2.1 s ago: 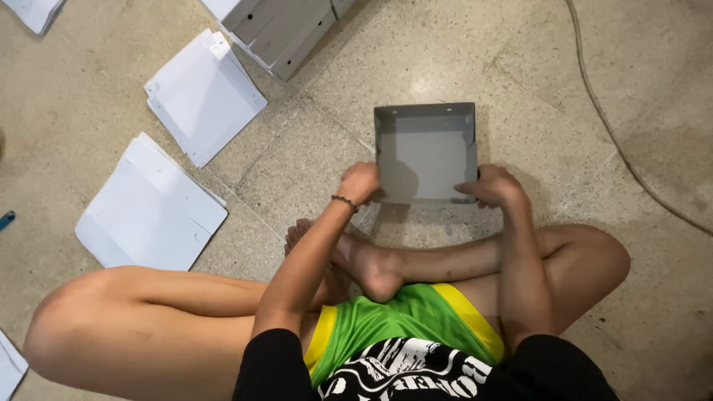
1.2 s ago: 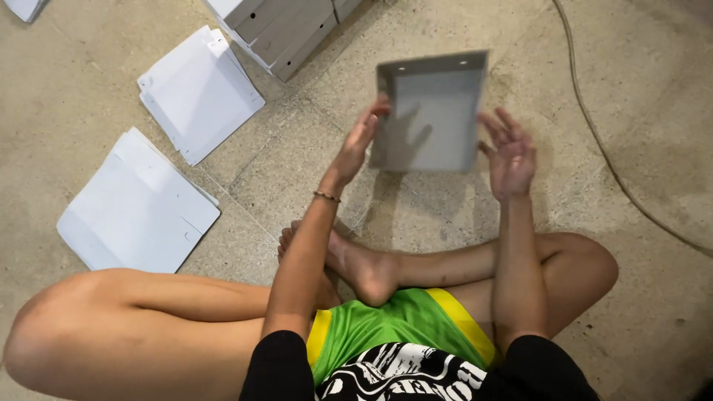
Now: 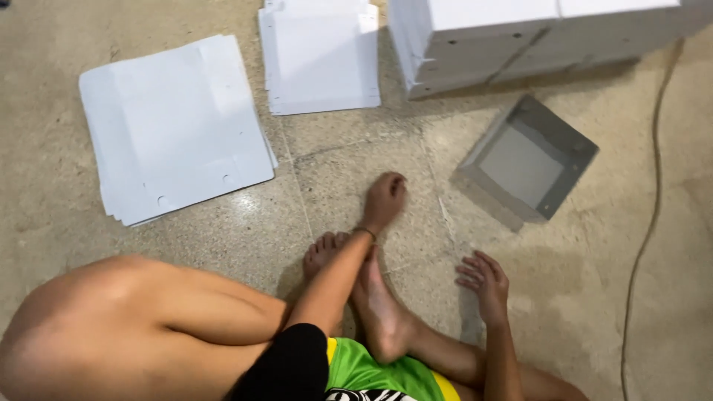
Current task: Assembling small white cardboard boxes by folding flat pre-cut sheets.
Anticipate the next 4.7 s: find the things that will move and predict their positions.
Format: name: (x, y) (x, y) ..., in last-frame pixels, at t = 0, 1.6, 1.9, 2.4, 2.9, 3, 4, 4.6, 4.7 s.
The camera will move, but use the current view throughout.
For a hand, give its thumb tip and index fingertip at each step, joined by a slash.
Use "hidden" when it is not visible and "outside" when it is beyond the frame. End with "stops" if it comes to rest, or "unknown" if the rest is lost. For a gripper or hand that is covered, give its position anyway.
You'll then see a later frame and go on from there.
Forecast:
small white and grey pre-cut cardboard sheet: (323, 56) (335, 53) (327, 49) (338, 65) (428, 135) (422, 158) (449, 221) (435, 203) (431, 205)
left hand: (402, 184)/(403, 181) (435, 196)/(428, 192) (428, 192)/(426, 193) (430, 192)/(434, 190) (341, 131)/(373, 130) (351, 124)/(372, 123) (397, 214)/(405, 190) (394, 218)/(398, 189) (391, 216)/(397, 186)
right hand: (481, 261)/(476, 254) (389, 88)/(412, 86) (398, 59)/(406, 66) (430, 43)/(432, 33) (530, 175)/(537, 173) (515, 197)/(519, 194) (481, 256)/(492, 264) (415, 203)/(436, 180) (408, 206)/(429, 183)

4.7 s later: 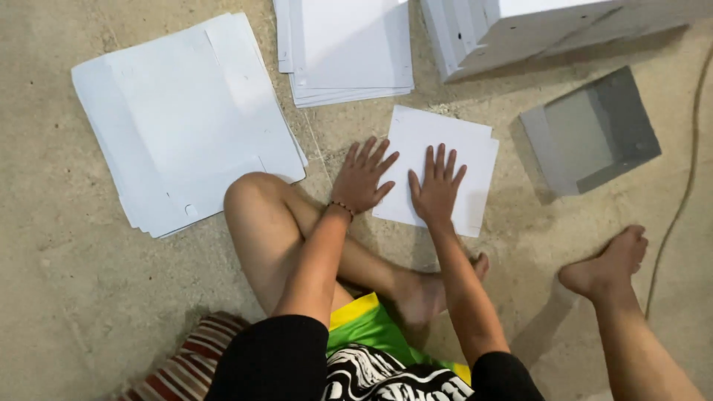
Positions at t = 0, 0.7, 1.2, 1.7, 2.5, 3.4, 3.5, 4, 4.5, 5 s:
small white and grey pre-cut cardboard sheet: (436, 169) (441, 164) (443, 167) (450, 165) (457, 163) (442, 153) stops
left hand: (395, 180)/(399, 150) (398, 178)/(401, 147) (405, 180)/(408, 150) (406, 181)/(408, 151) (407, 180)/(408, 150) (395, 167)/(398, 136) (395, 164)/(399, 133) (395, 163)/(399, 135) (392, 164)/(396, 134) (390, 161)/(394, 132)
right hand: (411, 169)/(431, 145) (422, 165)/(446, 144) (491, 144)/(513, 150) (526, 123)/(499, 143) (507, 126)/(522, 128) (459, 155)/(492, 139) (438, 158)/(473, 140) (455, 181)/(487, 166) (373, 200)/(389, 168) (376, 201)/(370, 186)

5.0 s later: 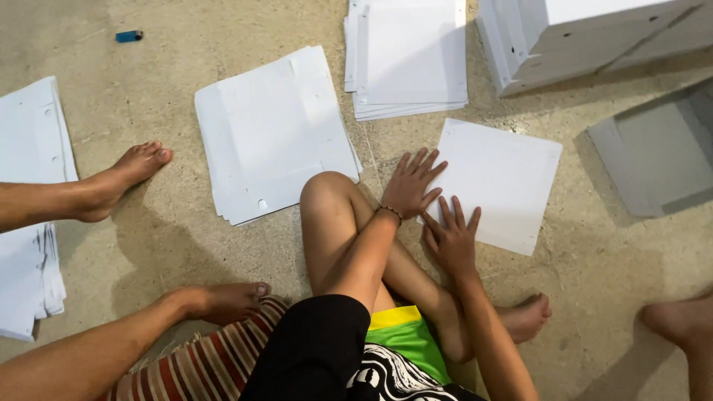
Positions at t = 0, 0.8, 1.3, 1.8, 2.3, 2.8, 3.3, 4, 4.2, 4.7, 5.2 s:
small white and grey pre-cut cardboard sheet: (492, 186) (490, 188) (491, 187) (496, 189) (494, 189) (498, 187) (511, 191) (515, 194) (517, 194) (515, 197) (509, 198)
left hand: (442, 190)/(447, 163) (441, 190)/(445, 164) (442, 193)/(450, 166) (447, 200)/(453, 171) (446, 199)/(451, 170) (503, 218)/(515, 183) (507, 201)/(507, 168) (521, 239)/(535, 208) (511, 191)/(512, 162) (522, 241)/(535, 211) (517, 249)/(532, 217)
right hand: (425, 227)/(420, 212) (426, 227)/(420, 213) (500, 201)/(535, 189) (488, 166)/(512, 144) (453, 191)/(466, 167) (537, 220)/(568, 210) (545, 225)/(577, 215) (552, 225)/(584, 217) (554, 225)/(585, 216) (554, 224)/(583, 217) (548, 224)/(577, 217)

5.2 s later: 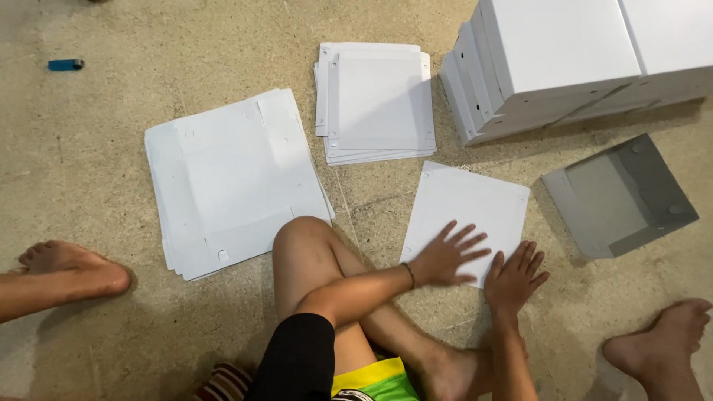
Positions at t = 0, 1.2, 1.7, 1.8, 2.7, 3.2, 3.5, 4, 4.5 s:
small white and grey pre-cut cardboard sheet: (465, 225) (466, 236) (462, 247) (463, 252) (485, 235) (483, 227) (499, 228) (503, 233) (526, 237)
left hand: (475, 276)/(487, 243) (457, 222)/(448, 192) (461, 235)/(463, 201) (466, 235)/(464, 202) (445, 184)/(432, 156) (449, 273)/(453, 254) (449, 248)/(448, 242) (452, 243)/(459, 227) (479, 261)/(485, 241)
right hand: (501, 251)/(526, 242) (499, 267)/(523, 258) (482, 282)/(517, 283) (486, 280)/(514, 285) (486, 287)/(493, 277) (462, 275)/(466, 270) (480, 282)/(481, 282) (477, 280)/(496, 277) (482, 273)/(493, 277)

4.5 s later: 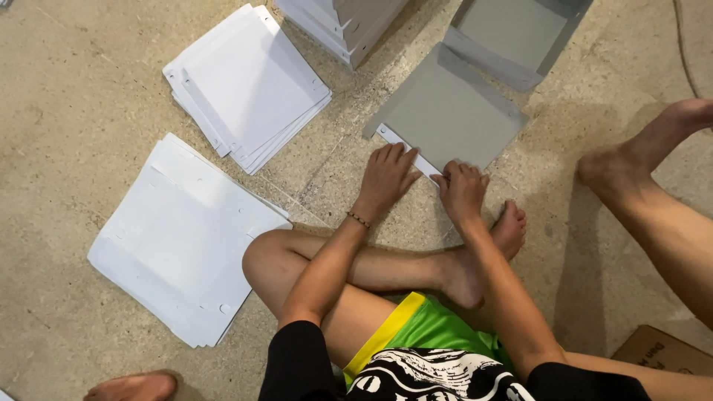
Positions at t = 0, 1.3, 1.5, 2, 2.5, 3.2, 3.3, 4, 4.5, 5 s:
small white and grey pre-cut cardboard sheet: (448, 118) (448, 120) (448, 120) (448, 118) (428, 117) (426, 126) (425, 127) (421, 120) stops
left hand: (420, 172)/(415, 149) (408, 154)/(370, 123) (406, 152)/(373, 126) (409, 146)/(372, 120) (387, 146)/(363, 127) (386, 150)/(360, 128) (385, 150)/(360, 126) (376, 144)/(349, 120) (380, 148)/(354, 125) (385, 148)/(358, 123)
right hand: (434, 177)/(445, 173) (403, 197)/(419, 165) (402, 198)/(418, 165) (397, 200)/(414, 165) (404, 222)/(412, 184) (399, 214)/(406, 179) (406, 225)/(414, 190) (374, 193)/(383, 155) (389, 207)/(394, 173) (414, 231)/(417, 193)

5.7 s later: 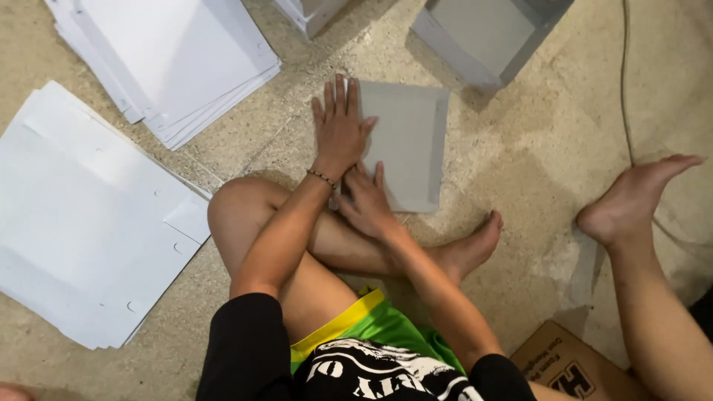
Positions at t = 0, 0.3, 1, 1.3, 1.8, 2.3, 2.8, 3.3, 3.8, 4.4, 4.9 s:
small white and grey pre-cut cardboard sheet: (391, 146) (397, 142) (402, 144) (405, 136) stops
left hand: (371, 118)/(350, 81) (382, 116)/(366, 79) (439, 149)/(440, 111) (447, 159)/(455, 129) (445, 160)/(449, 130) (443, 196)/(450, 127) (439, 196)/(445, 126) (439, 194)/(444, 127) (440, 196)/(448, 126) (432, 205)/(445, 126) (431, 199)/(447, 125)
right hand: (338, 195)/(344, 166) (444, 179)/(460, 167) (403, 189)/(442, 172) (398, 191)/(441, 166) (416, 236)/(447, 206) (485, 203)/(476, 194) (437, 117)/(455, 91) (436, 128)/(453, 104) (431, 203)/(441, 177) (421, 231)/(433, 205) (426, 191)/(446, 167)

